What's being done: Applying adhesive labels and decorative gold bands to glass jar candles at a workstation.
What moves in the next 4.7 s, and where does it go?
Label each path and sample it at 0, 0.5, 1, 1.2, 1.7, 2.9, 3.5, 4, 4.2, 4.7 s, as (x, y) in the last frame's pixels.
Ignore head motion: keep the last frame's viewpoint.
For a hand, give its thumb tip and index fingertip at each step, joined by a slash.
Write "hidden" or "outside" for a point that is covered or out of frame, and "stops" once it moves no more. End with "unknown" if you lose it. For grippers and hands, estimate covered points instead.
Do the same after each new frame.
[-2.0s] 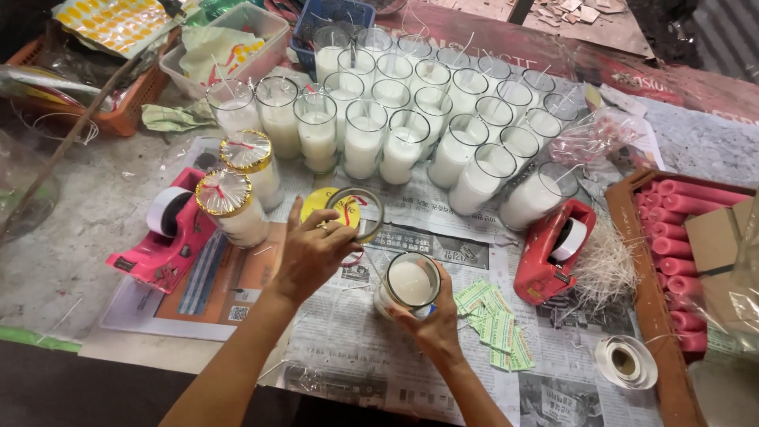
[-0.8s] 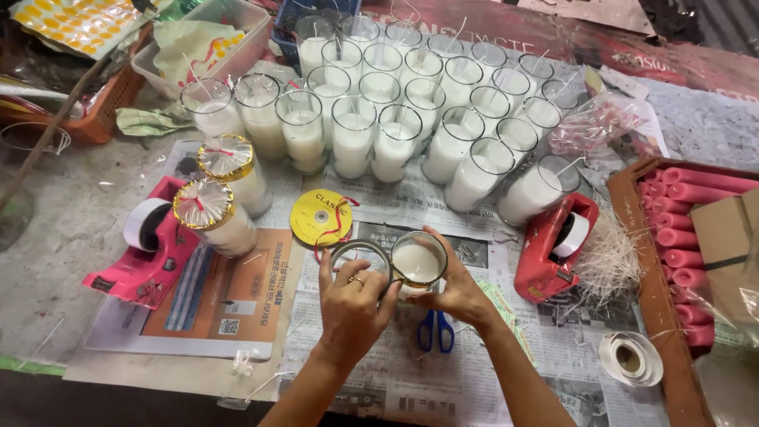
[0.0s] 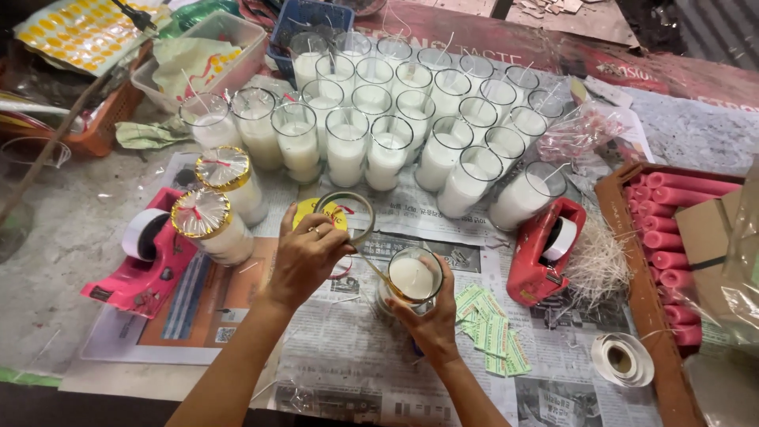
roll of gold tape: (345, 217) (384, 231) (368, 248) (360, 254) (359, 275) (386, 231) (355, 283) (337, 251) (353, 219) (389, 228)
left hand: (356, 248)/(343, 243) (391, 258)/(382, 247) (382, 279)/(371, 267) (386, 284)/(375, 278) (391, 306)/(372, 302) (393, 259)/(383, 248) (390, 300)/(379, 305) (340, 281)/(334, 274) (356, 249)/(343, 247) (386, 253)/(380, 245)
right hand: (388, 300)/(436, 255) (401, 313)/(420, 255) (414, 317)/(446, 273) (401, 332)/(446, 277) (394, 304)/(437, 259) (404, 327)/(448, 273) (398, 323)/(436, 255) (386, 308)/(431, 264) (386, 309)/(433, 264) (394, 317)/(416, 258)

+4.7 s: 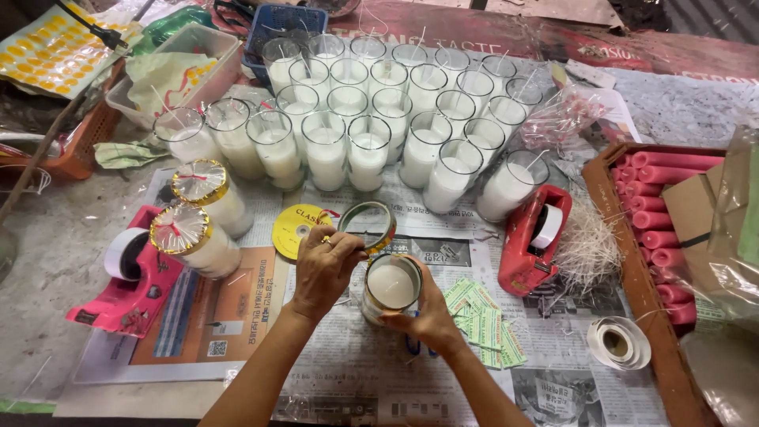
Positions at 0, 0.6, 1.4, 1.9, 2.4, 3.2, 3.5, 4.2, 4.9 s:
white candle in glass jar: (390, 289) (393, 291) (393, 291) (393, 291) (393, 291) (393, 291) (393, 291) (392, 262) (396, 264)
roll of gold tape: (366, 228) (359, 236) (353, 240) (349, 234) (352, 236) (281, 280) (280, 293) stops
blue-handled scissors: (419, 342) (420, 324) (455, 332) (409, 269) (386, 262) (420, 227) (409, 241) (430, 261) (430, 261)
left hand: (368, 253)/(362, 245) (367, 261)/(360, 258) (365, 264)/(359, 266) (352, 262)/(356, 260) (355, 260)/(360, 263) (296, 305)/(300, 298) (388, 341)/(364, 279) (417, 287)/(370, 235) (373, 316)/(315, 266)
right hand: (379, 316)/(400, 256) (420, 341)/(427, 325) (462, 333)/(455, 311) (433, 278)/(435, 259) (397, 246)/(402, 240) (437, 241)/(442, 231) (432, 264)/(430, 266) (512, 245)/(506, 240) (558, 256)/(553, 259)

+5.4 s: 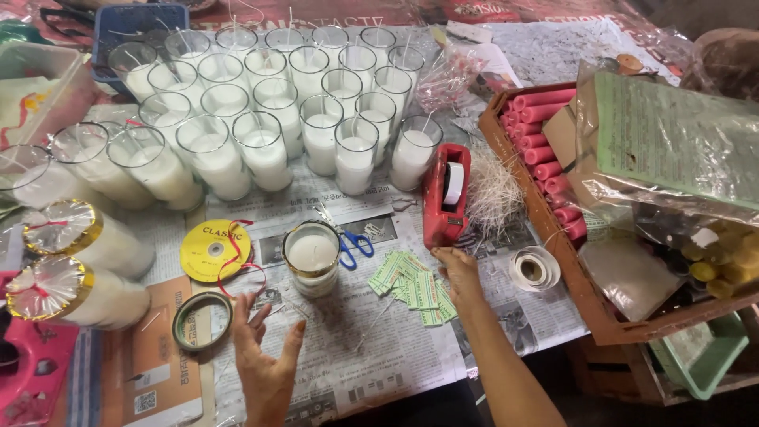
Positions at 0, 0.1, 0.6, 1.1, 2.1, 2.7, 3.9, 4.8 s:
left hand: (301, 325)/(239, 292) (306, 327)/(250, 293) (380, 303)/(370, 280) (351, 306)/(348, 305) (289, 280)/(286, 280) (294, 265)/(291, 261) (276, 257)/(275, 254) (317, 272)/(310, 273)
right hand: (432, 252)/(436, 249) (437, 251)/(438, 249) (411, 272)/(416, 285) (401, 269)/(376, 270) (341, 277)/(342, 275) (340, 269)/(342, 266) (362, 263)/(356, 258) (323, 272)/(325, 272)

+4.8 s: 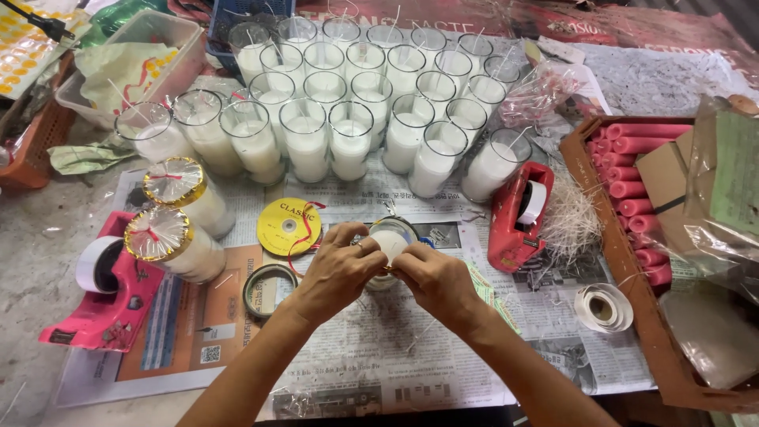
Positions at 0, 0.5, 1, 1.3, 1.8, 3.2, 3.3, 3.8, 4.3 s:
left hand: (388, 266)/(380, 265) (371, 265)/(376, 257) (390, 264)/(379, 262) (391, 267)/(382, 260) (414, 281)/(378, 213) (396, 292)/(340, 231) (400, 287)/(353, 216) (364, 283)/(359, 274) (386, 295)/(383, 296)
right hand: (394, 267)/(396, 267) (395, 273)/(400, 269) (439, 258)/(433, 232) (524, 262)/(522, 245) (545, 234)/(544, 234) (501, 264)/(501, 261) (508, 265)/(505, 264) (445, 294)/(444, 306) (426, 303)/(426, 308)

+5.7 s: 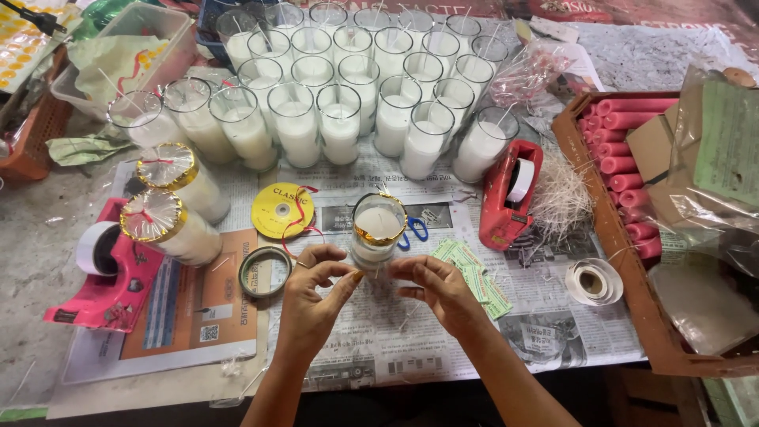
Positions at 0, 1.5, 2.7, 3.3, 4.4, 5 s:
left hand: (359, 276)/(359, 274) (357, 229)/(353, 225) (355, 245)/(353, 235) (377, 243)/(380, 239) (389, 245)/(382, 242) (378, 249)/(359, 238)
right hand: (415, 267)/(399, 269) (394, 244)/(399, 243) (410, 252)/(410, 245) (392, 245)/(386, 240) (435, 220)/(427, 202) (518, 206)/(518, 211)

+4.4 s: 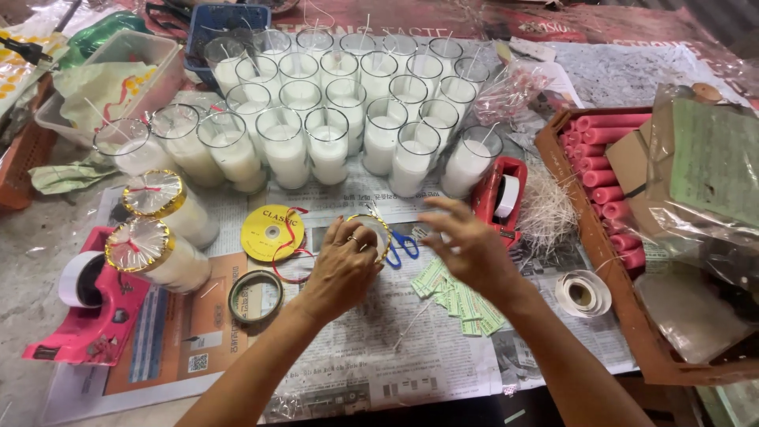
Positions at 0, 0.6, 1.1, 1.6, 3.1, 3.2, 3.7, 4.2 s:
left hand: (380, 265)/(373, 262) (368, 271)/(350, 260) (306, 275)/(301, 268) (368, 280)/(339, 210) (368, 292)/(367, 296) (366, 293)/(364, 295) (349, 272)/(347, 272) (351, 261)/(347, 262)
right hand: (424, 240)/(416, 222) (506, 221)/(506, 226) (502, 262)/(503, 262) (489, 264)/(486, 263) (454, 276)/(393, 283) (429, 283)/(399, 286) (393, 269)/(393, 267) (389, 263)/(389, 261)

